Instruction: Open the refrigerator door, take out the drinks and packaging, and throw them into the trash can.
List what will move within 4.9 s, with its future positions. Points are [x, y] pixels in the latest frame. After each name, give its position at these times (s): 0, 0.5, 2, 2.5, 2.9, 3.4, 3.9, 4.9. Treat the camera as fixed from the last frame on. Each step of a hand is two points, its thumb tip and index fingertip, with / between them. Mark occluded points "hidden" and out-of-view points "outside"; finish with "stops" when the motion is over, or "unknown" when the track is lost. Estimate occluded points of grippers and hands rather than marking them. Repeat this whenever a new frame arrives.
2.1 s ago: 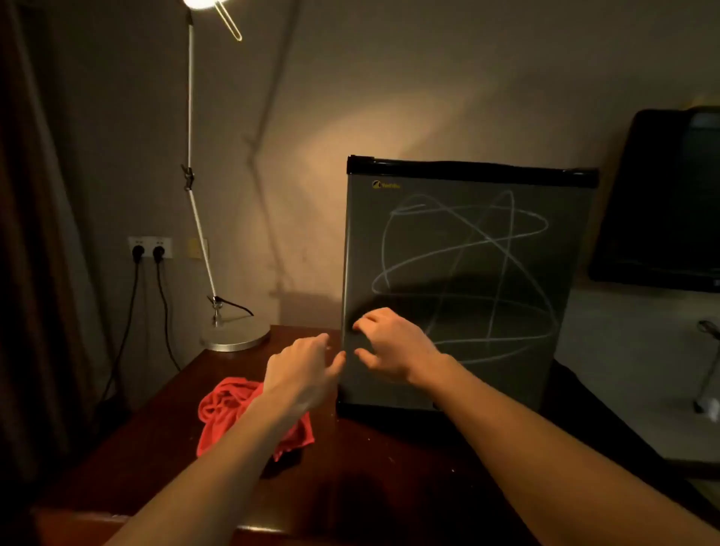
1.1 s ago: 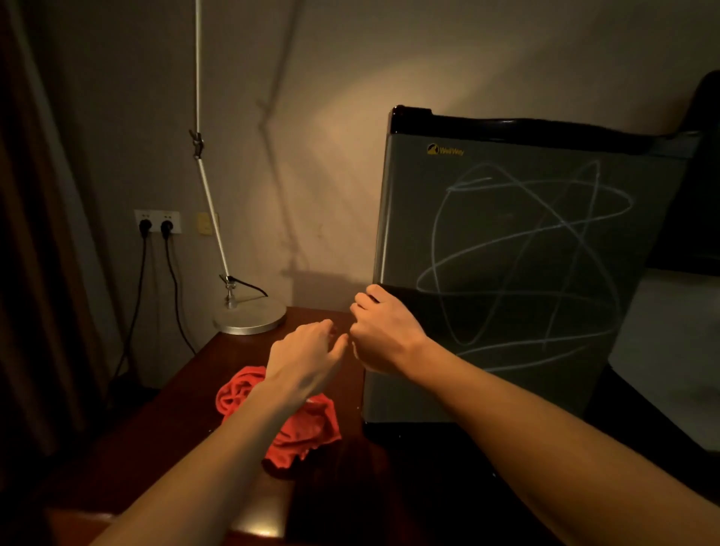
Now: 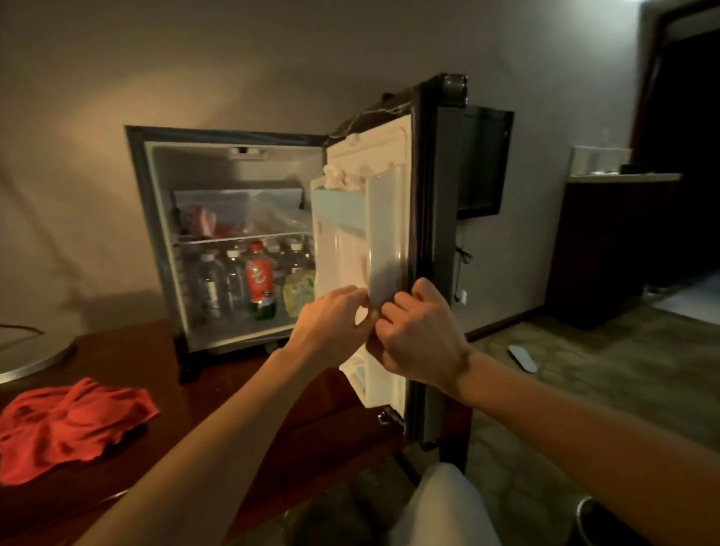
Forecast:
mini fridge door: [388, 259] [423, 242] [427, 236] stops
left hand: [379, 304]/[371, 307] [424, 318]/[420, 310] [435, 309]/[433, 298] [404, 306]/[403, 290] [343, 314]/[338, 302] [258, 325]/[252, 313] [237, 308]/[213, 288] [230, 278]/[204, 268]
right hand: [371, 329]/[393, 331] [479, 301]/[487, 307] [444, 294]/[453, 297] [429, 288]/[432, 283] [361, 297]/[364, 294] [283, 299]/[290, 299] [254, 280]/[269, 259] [245, 271]/[265, 249]

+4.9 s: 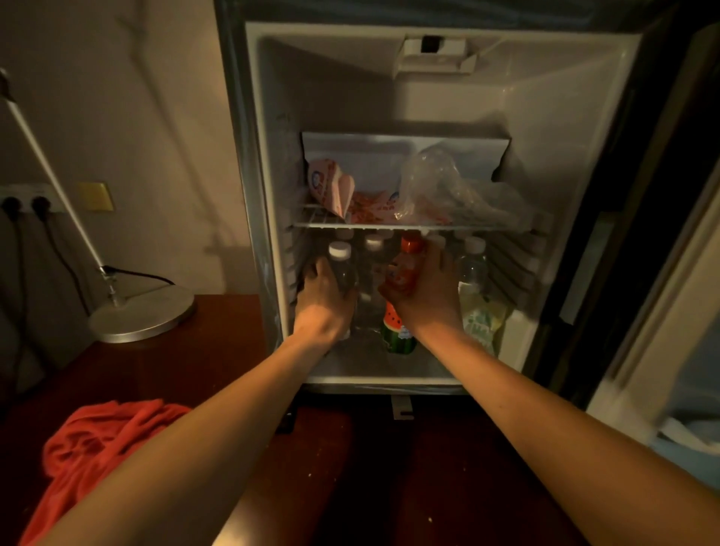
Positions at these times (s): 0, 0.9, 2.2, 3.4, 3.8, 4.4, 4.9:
red drink bottle: [403, 293] [408, 290] [658, 513] outside outside outside outside
yellow snack pouch: [481, 321] [455, 331] outside outside outside hidden hidden
white-capped water bottle: [341, 287] [332, 303] stops
left hand: [357, 284]/[324, 260] [421, 333]/[394, 268] outside/[687, 461] outside outside outside outside
right hand: [381, 280]/[419, 246] [452, 336]/[462, 287] outside outside outside outside outside

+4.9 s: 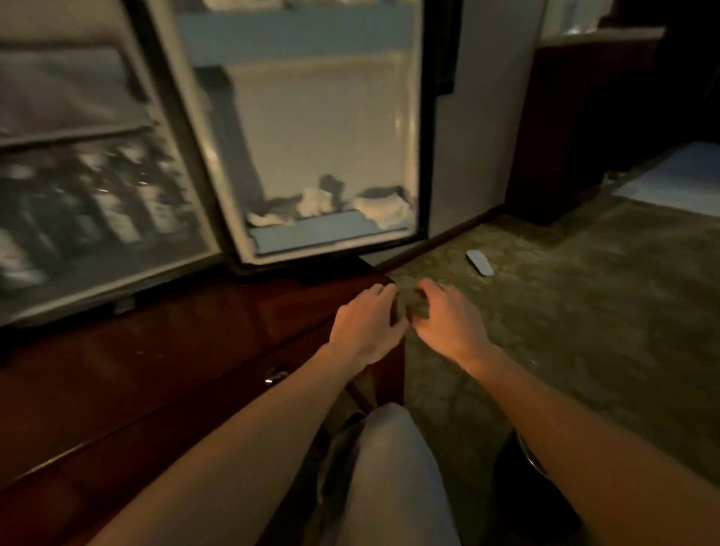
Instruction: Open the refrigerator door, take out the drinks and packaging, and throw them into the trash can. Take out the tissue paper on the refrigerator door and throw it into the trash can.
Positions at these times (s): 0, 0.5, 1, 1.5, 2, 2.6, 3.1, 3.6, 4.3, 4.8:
twisted white tissue: [298, 207] [298, 207] [298, 207] [320, 207] [384, 237] [530, 412] [566, 434] [544, 447] stops
crumpled white tissue: [382, 209] [382, 209] [382, 209] [372, 211] [422, 248] [585, 431] [598, 453] [567, 466] stops
left hand: [409, 311]/[402, 293] [226, 243]/[215, 228] [231, 231]/[231, 203] [293, 213]/[305, 206] [361, 217]/[359, 229] [524, 397]/[527, 393] [570, 422]/[568, 409] [554, 402]/[553, 391] [460, 304]/[453, 294] [326, 200]/[322, 185]
right hand: [409, 309]/[413, 285] [236, 228]/[240, 205] [305, 217]/[302, 201] [378, 207]/[360, 203] [436, 236]/[430, 235] [597, 428]/[596, 423] [603, 444]/[607, 436] [583, 416]/[581, 408] [471, 301]/[475, 281] [354, 193]/[358, 170]

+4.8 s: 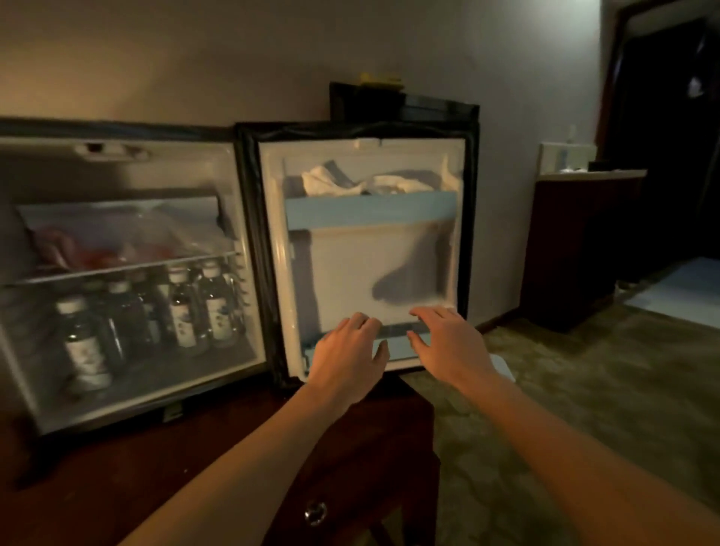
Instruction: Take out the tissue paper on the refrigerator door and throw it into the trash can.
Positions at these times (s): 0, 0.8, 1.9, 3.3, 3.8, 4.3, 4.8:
large white tissue: [328, 181] [320, 180] [333, 191] [596, 543] outside outside outside
flat white tissue: [397, 184] [382, 187] [409, 175] outside outside outside outside
left hand: [387, 337]/[381, 321] [337, 215]/[331, 192] [310, 158]/[312, 176] [595, 525]/[605, 514] outside outside [591, 537]/[578, 519]
right hand: [408, 330]/[411, 309] [387, 198]/[391, 183] [435, 169]/[427, 163] outside/[680, 539] outside outside [614, 545]/[611, 533]

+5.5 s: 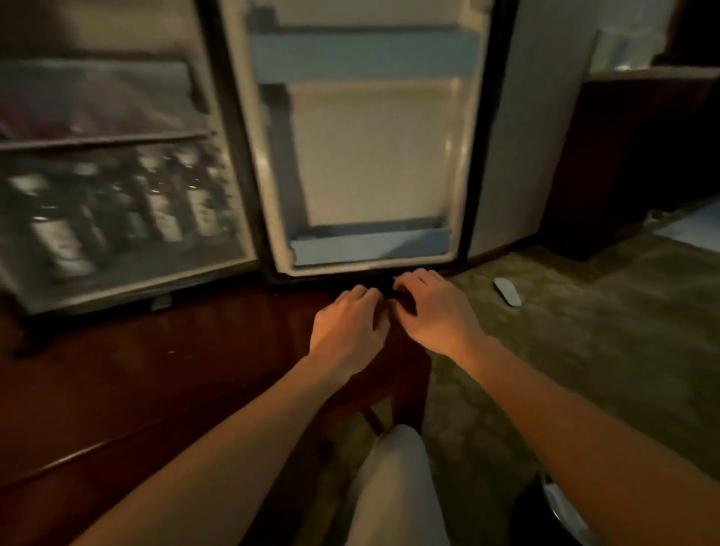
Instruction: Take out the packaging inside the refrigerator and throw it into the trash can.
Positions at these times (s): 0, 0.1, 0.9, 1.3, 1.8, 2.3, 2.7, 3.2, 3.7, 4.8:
pink snack package: [22, 122] [22, 122] [22, 122] [22, 122] [30, 118] [37, 140] [145, 227] [336, 288] [518, 371] [616, 450]
clear plastic bag: [129, 113] [129, 113] [129, 113] [129, 113] [119, 115] [108, 137] [197, 222] [406, 304] [588, 400] [670, 490]
left hand: [389, 308]/[384, 303] [337, 299]/[330, 291] [38, 228]/[30, 220] [48, 153]/outside [44, 135]/[28, 125] [17, 147]/[8, 124] [118, 233]/[117, 198] [344, 276]/[353, 265] [536, 365]/[537, 358] [626, 450]/[637, 445]
right hand: [393, 303]/[397, 289] [347, 289]/[352, 277] [105, 210]/[103, 177] [72, 131]/[73, 79] [81, 116]/[110, 135] [117, 131]/[117, 129] [205, 202]/[194, 195] [433, 278]/[416, 282] [594, 380]/[602, 391] [695, 505]/[695, 495]

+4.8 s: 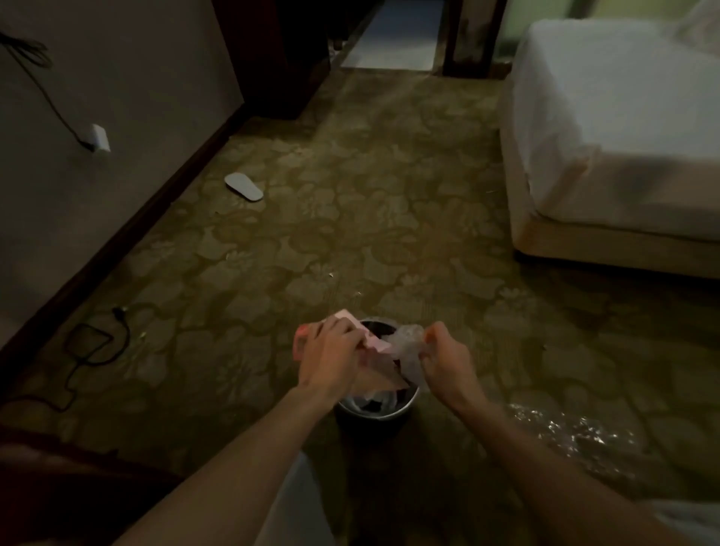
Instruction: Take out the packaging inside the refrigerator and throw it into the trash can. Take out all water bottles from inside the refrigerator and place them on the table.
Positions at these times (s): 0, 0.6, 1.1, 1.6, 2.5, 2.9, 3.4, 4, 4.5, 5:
pink snack package: [354, 350] [347, 370] [343, 374] [340, 373] [300, 469] [300, 469] hidden hidden hidden hidden
clear plastic bag: [405, 352] [393, 361] [381, 367] [374, 368] [361, 513] hidden hidden hidden hidden hidden
left hand: [362, 343]/[370, 328] [362, 386]/[366, 373] [353, 387]/[355, 367] [351, 372]/[350, 355] [170, 386]/[166, 367] outside unknown
right hand: [424, 350]/[421, 344] [373, 368]/[385, 358] [384, 353]/[383, 345] [369, 355]/[368, 339] [198, 371]/[197, 333] outside unknown

